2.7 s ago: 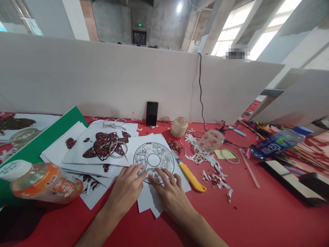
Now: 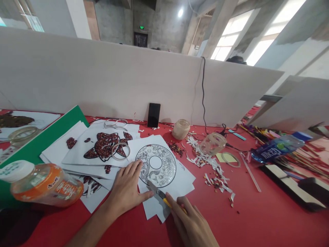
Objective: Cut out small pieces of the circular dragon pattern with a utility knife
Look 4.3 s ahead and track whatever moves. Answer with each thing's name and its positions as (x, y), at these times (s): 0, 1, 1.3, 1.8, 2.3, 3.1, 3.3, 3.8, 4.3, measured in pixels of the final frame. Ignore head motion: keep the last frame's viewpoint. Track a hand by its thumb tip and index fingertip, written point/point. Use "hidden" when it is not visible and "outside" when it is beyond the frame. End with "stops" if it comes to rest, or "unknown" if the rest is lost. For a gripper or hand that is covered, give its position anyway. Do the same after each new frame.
left hand: (151, 191)/(144, 162) (150, 191)/(144, 163) (150, 191)/(143, 163) (149, 191)/(143, 163) (147, 181)/(143, 164) (142, 182)/(144, 164) (143, 182)/(144, 164) (144, 182)/(143, 164) (146, 184)/(143, 162)
right hand: (177, 211)/(166, 195) (172, 214)/(165, 197) (170, 215)/(165, 197) (174, 201)/(170, 190) (178, 209)/(168, 196) (152, 176)/(151, 178) (153, 174)/(151, 177) (156, 174)/(154, 177) (213, 180)/(201, 162)

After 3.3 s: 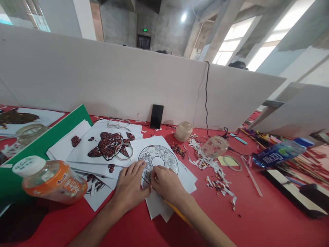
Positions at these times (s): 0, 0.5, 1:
right hand: (156, 175)/(154, 178) (158, 175)/(157, 177) (215, 183)/(203, 164)

